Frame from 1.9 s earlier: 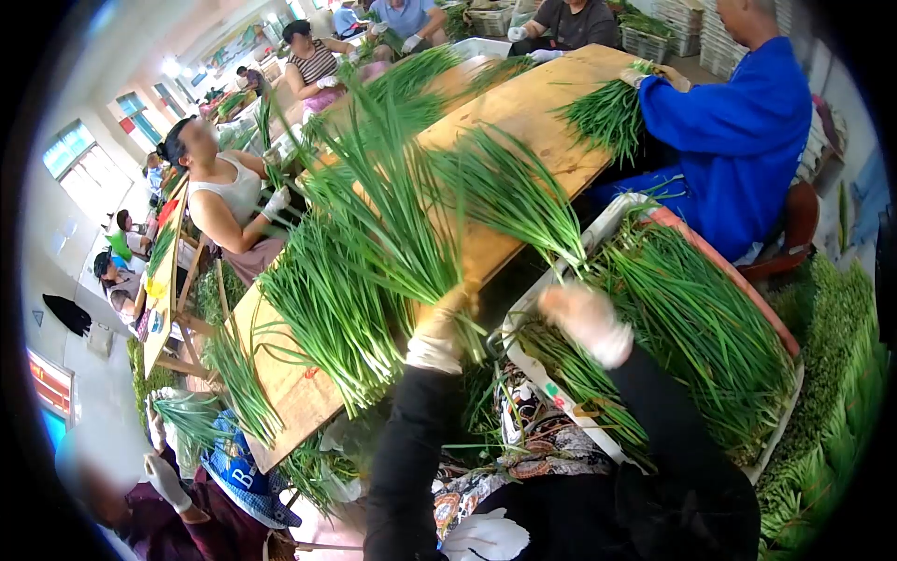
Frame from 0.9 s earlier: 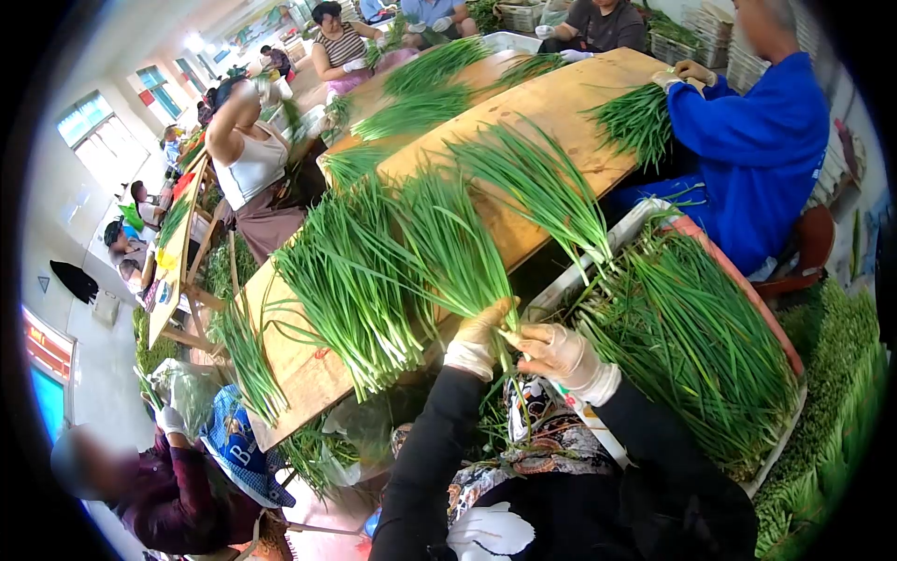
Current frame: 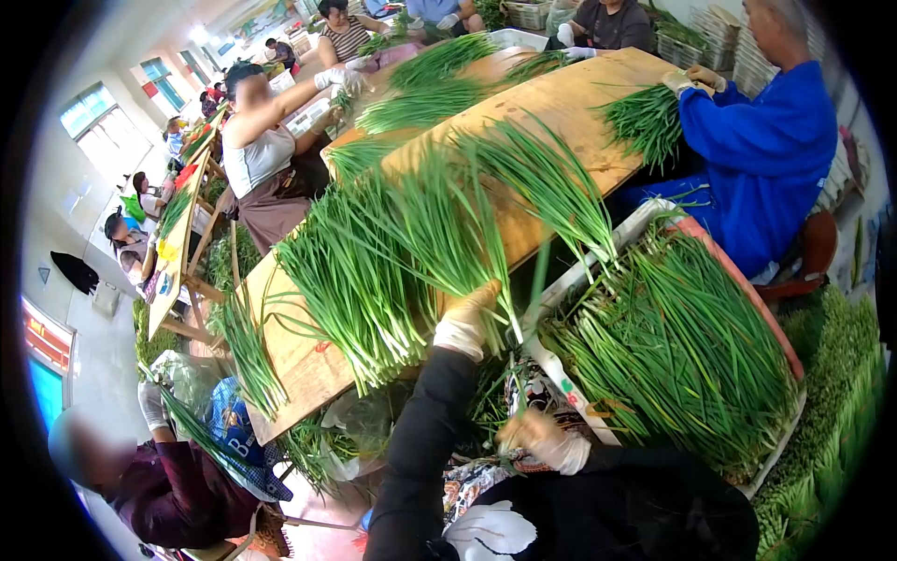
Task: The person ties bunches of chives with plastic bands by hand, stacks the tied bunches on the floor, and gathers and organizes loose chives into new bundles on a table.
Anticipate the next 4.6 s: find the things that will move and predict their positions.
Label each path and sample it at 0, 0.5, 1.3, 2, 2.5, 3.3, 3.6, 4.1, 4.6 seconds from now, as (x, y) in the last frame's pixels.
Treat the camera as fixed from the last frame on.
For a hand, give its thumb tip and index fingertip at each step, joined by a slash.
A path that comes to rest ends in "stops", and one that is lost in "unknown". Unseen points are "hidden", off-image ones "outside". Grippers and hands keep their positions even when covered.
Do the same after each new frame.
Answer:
bunch of green chives: (457, 241) (465, 254) (469, 263) (489, 183) (462, 126) (325, 127) (431, 108) (479, 210) (464, 210)
left hand: (496, 285)/(498, 279) (497, 304)/(502, 300) (501, 319)/(512, 315) (550, 369)/(548, 353) (442, 171)/(477, 161) (405, 158)/(395, 136) (483, 163)/(467, 147) (523, 275)/(469, 254) (507, 308)/(458, 264)
right hand: (522, 410)/(515, 412) (519, 336)/(522, 349) (597, 283)/(587, 298) (489, 288)/(464, 252) (435, 200)/(437, 160) (510, 308)/(483, 288) (450, 219)/(464, 181) (508, 296)/(506, 310) (527, 268)/(499, 258)

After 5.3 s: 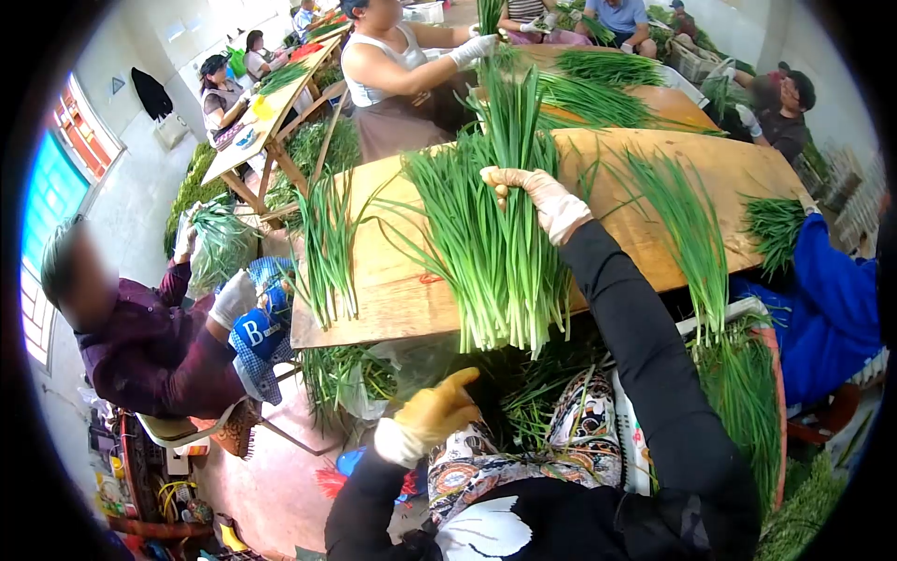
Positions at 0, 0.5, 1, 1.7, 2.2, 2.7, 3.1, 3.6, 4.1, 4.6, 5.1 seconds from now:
bunch of green chives: (519, 203) (483, 201) (451, 210) (448, 211) (402, 183) (445, 231) (528, 178) (495, 209) hidden hidden hidden
left hand: (475, 415)/(474, 374) (493, 262)/(462, 219) (475, 207)/(495, 190) (484, 224)/(490, 201) (432, 201)/(443, 184) (462, 263)/(470, 242) (580, 251)/(548, 216) (491, 265)/(480, 233) (538, 295)/(535, 243) (543, 293)/(539, 237) (574, 292)/(599, 240)
right hand: (496, 173)/(489, 173) (461, 158)/(451, 164) (532, 347)/(570, 333) (585, 463)/(599, 458) (590, 440)/(592, 448) (601, 443)/(597, 436) (500, 173)/(507, 171) (479, 204)/(490, 197) (563, 154)/(566, 141) (719, 300)/(715, 302) (723, 313)/(734, 308)

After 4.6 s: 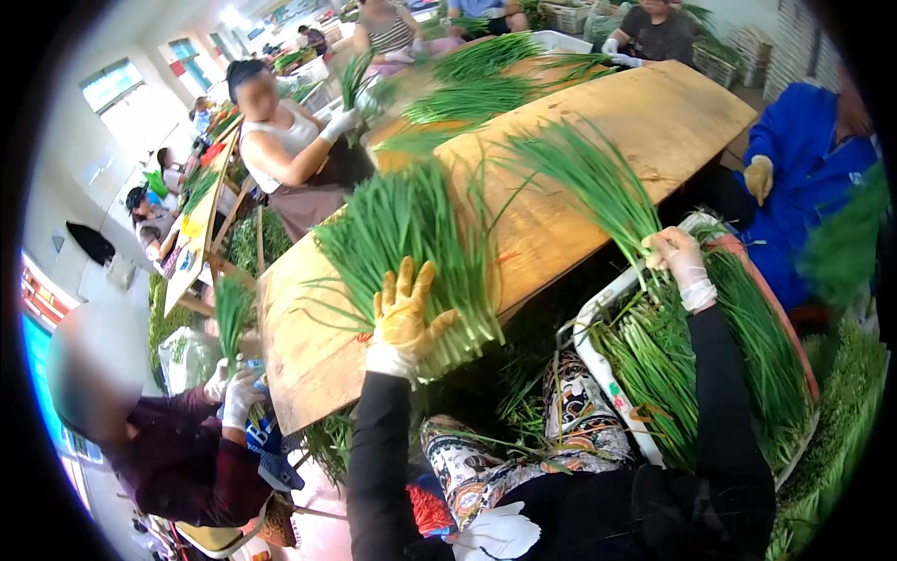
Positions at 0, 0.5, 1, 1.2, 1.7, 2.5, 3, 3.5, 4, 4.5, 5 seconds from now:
thin bunch of green chives: (605, 189) (618, 191) (609, 158) (592, 160) (576, 189) stops
bunch of green chives: hidden hidden hidden hidden hidden (404, 277) (407, 249) (472, 172) (523, 163) (548, 188) (540, 84)
left hand: (458, 312)/(433, 263) (472, 304)/(467, 251) (579, 364)/(583, 341) (583, 378)/(591, 357) (392, 398)/(387, 392) (420, 337)/(382, 318) (450, 310)/(400, 287) (410, 302)/(403, 292) (513, 311)/(515, 305) (496, 465)/(486, 344) (590, 118)/(574, 99)
right hand: (649, 240)/(646, 244) (663, 250)/(674, 238) (658, 219)/(658, 174) (650, 204)/(645, 164) (486, 271)/(476, 259) (418, 303)/(413, 297) (413, 265)/(428, 292) (478, 233)/(469, 232) (549, 260)/(511, 216) (572, 311)/(553, 266) (537, 193)/(537, 151)

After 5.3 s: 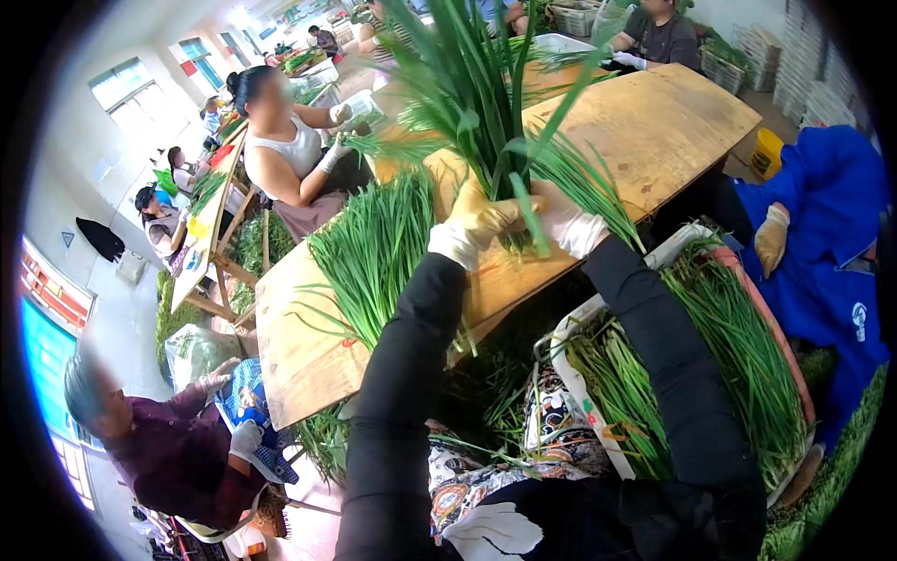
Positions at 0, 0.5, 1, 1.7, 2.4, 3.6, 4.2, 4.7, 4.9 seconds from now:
thin bunch of green chives: (589, 182) (589, 182) (589, 182) (589, 182) (589, 182) (589, 182) (574, 182) (655, 80) (549, 34)
bunch of green chives: (491, 133) (427, 127) (465, 156) (228, 319) (372, 269) (451, 188) (510, 222) stops
left hand: (542, 206)/(526, 166) (488, 180)/(486, 164) (484, 228)/(424, 142) (389, 301)/(378, 276) (499, 417)/(501, 404) (461, 315)/(453, 290) (459, 313)/(463, 271) (464, 307)/(461, 263) (503, 251)/(440, 184)
right hand: (503, 234)/(502, 184) (532, 212)/(520, 196) (505, 205)/(516, 183) (398, 246)/(408, 233) (523, 192)/(529, 183) (518, 219)/(526, 185) (583, 248)/(623, 199) (660, 148)/(669, 134) (610, 115)/(611, 103)

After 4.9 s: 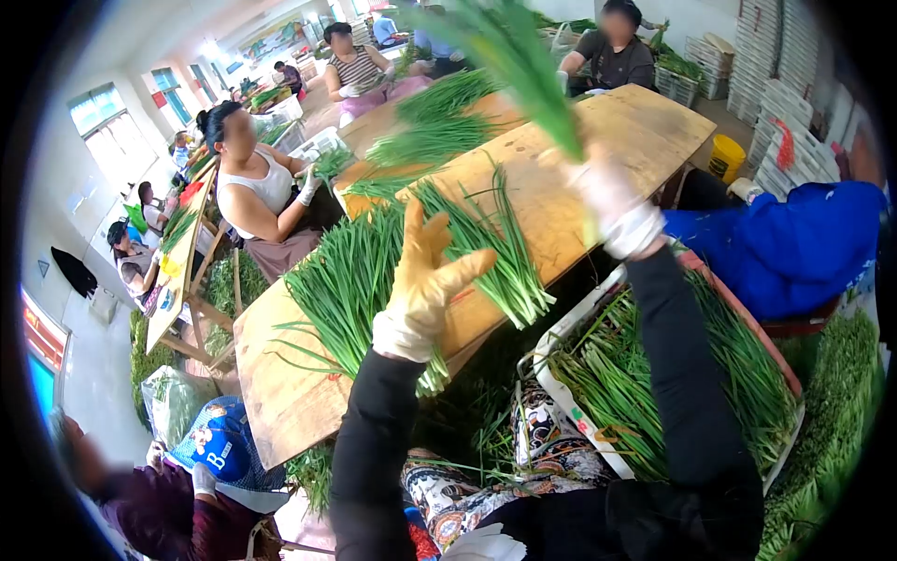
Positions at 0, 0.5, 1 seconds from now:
thin bunch of green chives: (530, 77) (170, 334) (261, 358)
left hand: (484, 272)/(417, 215) (220, 332)/(223, 326) (284, 407)/(256, 403)
right hand: (571, 141)/(571, 129) (463, 323)/(446, 310) (572, 244)/(577, 243)

